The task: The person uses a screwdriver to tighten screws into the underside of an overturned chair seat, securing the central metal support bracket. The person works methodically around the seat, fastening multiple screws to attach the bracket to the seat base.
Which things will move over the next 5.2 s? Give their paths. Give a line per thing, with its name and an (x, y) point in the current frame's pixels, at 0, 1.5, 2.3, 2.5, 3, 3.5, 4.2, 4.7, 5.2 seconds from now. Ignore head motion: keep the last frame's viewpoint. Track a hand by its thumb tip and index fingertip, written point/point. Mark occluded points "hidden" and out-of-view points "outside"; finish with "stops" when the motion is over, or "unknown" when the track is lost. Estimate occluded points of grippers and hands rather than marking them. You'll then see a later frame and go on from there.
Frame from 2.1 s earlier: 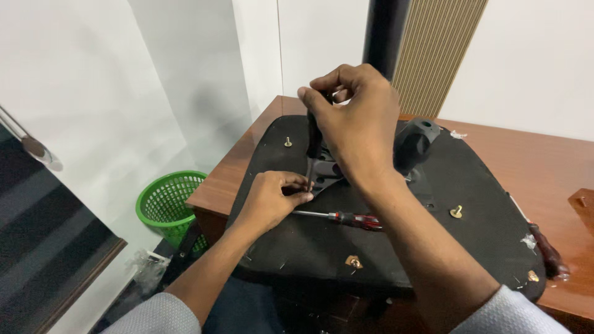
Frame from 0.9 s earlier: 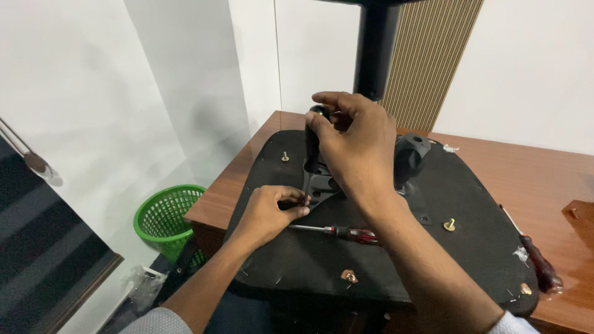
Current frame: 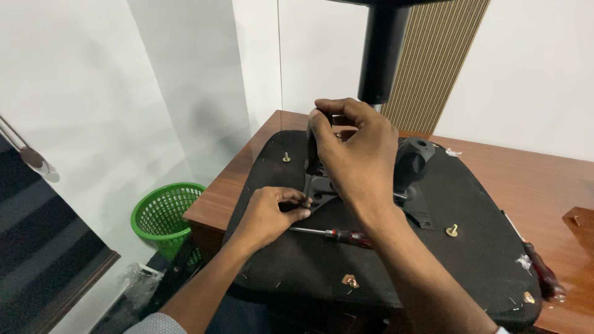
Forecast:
left hand: (310, 213)/(310, 203) (307, 215)/(308, 206) (297, 215)/(306, 202) (298, 213)/(307, 204) (297, 213)/(306, 202) (298, 214)/(306, 204) (309, 215)/(311, 207) stops
right hand: (316, 115)/(319, 108) (318, 118)/(325, 107) (325, 126)/(322, 115) (310, 119)/(322, 115) (317, 119)/(326, 114) (330, 122)/(328, 110) (310, 122)/(315, 111) (317, 123)/(318, 102) (315, 123)/(315, 98)

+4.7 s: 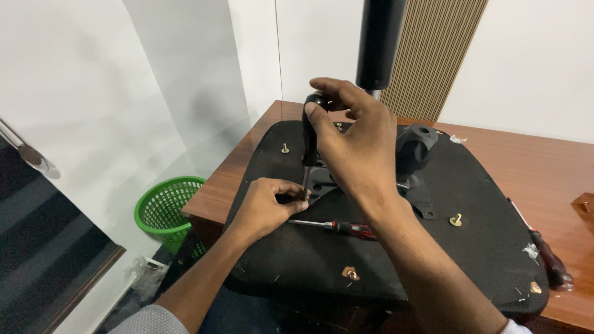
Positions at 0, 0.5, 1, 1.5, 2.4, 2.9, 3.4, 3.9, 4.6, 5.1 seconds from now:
right hand: (313, 108)/(314, 87) (311, 109)/(310, 82) (307, 104)/(310, 84) (308, 116)/(309, 100) (300, 106)/(312, 100) (297, 108)/(308, 95) (295, 111)/(304, 100) (295, 115)/(301, 101) (311, 106)/(313, 91) (309, 108)/(306, 98)

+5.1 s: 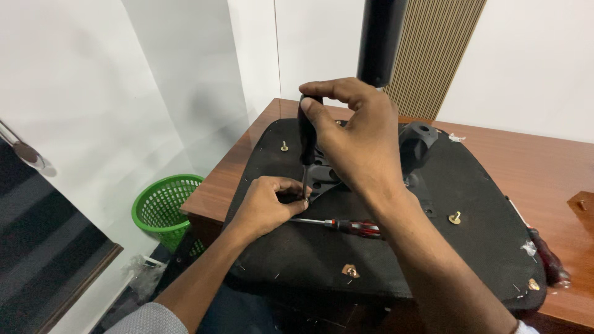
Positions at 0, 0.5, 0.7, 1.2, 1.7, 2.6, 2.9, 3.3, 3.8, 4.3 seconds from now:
right hand: (309, 104)/(306, 94) (312, 107)/(315, 87) (306, 105)/(306, 91) (313, 112)/(311, 96) (319, 108)/(312, 92) (309, 102)/(315, 84) (311, 105)/(310, 88) stops

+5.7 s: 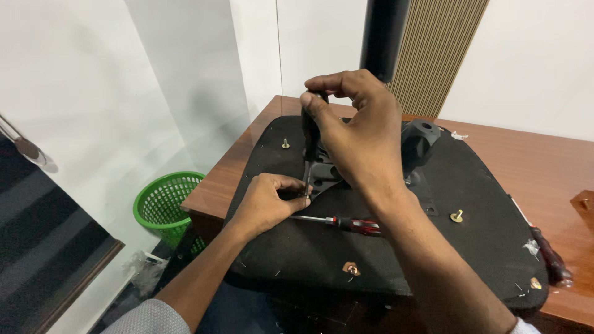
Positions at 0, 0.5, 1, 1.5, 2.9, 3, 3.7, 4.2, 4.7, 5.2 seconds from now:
right hand: (305, 95)/(309, 85) (312, 100)/(310, 87) (308, 97)/(310, 86) (315, 94)/(313, 85) (301, 102)/(312, 94) (304, 95)/(309, 88) (317, 101)/(314, 88) (312, 96)/(309, 83) (319, 94)/(313, 82) (314, 96)/(311, 85)

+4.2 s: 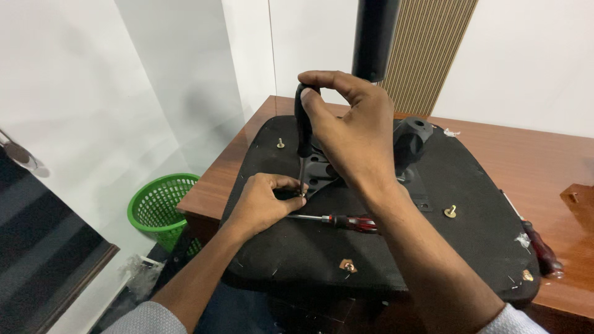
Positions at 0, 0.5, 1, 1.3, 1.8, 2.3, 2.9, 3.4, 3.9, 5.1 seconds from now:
black-handled screwdriver: (304, 140) (308, 139) (305, 140) (305, 140) (303, 140) (310, 139) (344, 144) (350, 149) stops
brass screw with washer: (302, 195) (302, 194) (301, 194) (301, 195) (301, 195) (302, 194) (301, 196) (302, 194) (300, 194) (288, 189)
left hand: (304, 201)/(305, 189) (303, 202)/(304, 189) (302, 201)/(303, 190) (303, 201)/(304, 189) (304, 201)/(304, 190) (304, 200)/(304, 190) (301, 201)/(307, 192) (303, 198)/(308, 187) (301, 198)/(301, 187) (285, 184)/(285, 177)
right hand: (306, 95)/(303, 81) (313, 92)/(307, 80) (308, 94)/(305, 84) (309, 93)/(309, 77) (304, 97)/(304, 78) (305, 99)/(314, 80) (340, 103)/(351, 89) (346, 110)/(353, 99) (342, 109)/(352, 96) (342, 111)/(350, 94)

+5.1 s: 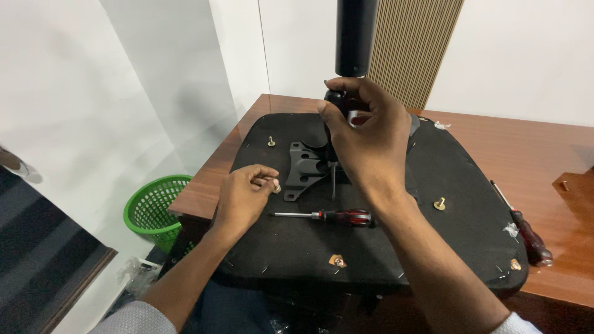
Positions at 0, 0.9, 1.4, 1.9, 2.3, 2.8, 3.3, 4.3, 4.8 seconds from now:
black-handled screwdriver: (333, 145) (344, 140) (358, 127) (365, 151) (352, 176) (347, 187) (346, 190) (349, 197) (345, 198)
red and black screwdriver: (327, 215) (327, 216) (363, 211) (365, 199) (360, 199) stops
left hand: (275, 181)/(275, 175) (310, 220)/(315, 209) (341, 212)/(347, 205) (341, 198)/(346, 192) (325, 238)/(343, 222) (339, 260)/(342, 246) (339, 259)/(341, 244) (338, 257)/(340, 244) (340, 259)/(338, 249)
right hand: (325, 106)/(333, 89) (334, 123)/(350, 90) (350, 144)/(343, 94) (358, 124)/(373, 74) (347, 156)/(359, 109) (340, 167)/(351, 120) (334, 173)/(349, 129) (346, 165)/(346, 139) (334, 168)/(339, 144)

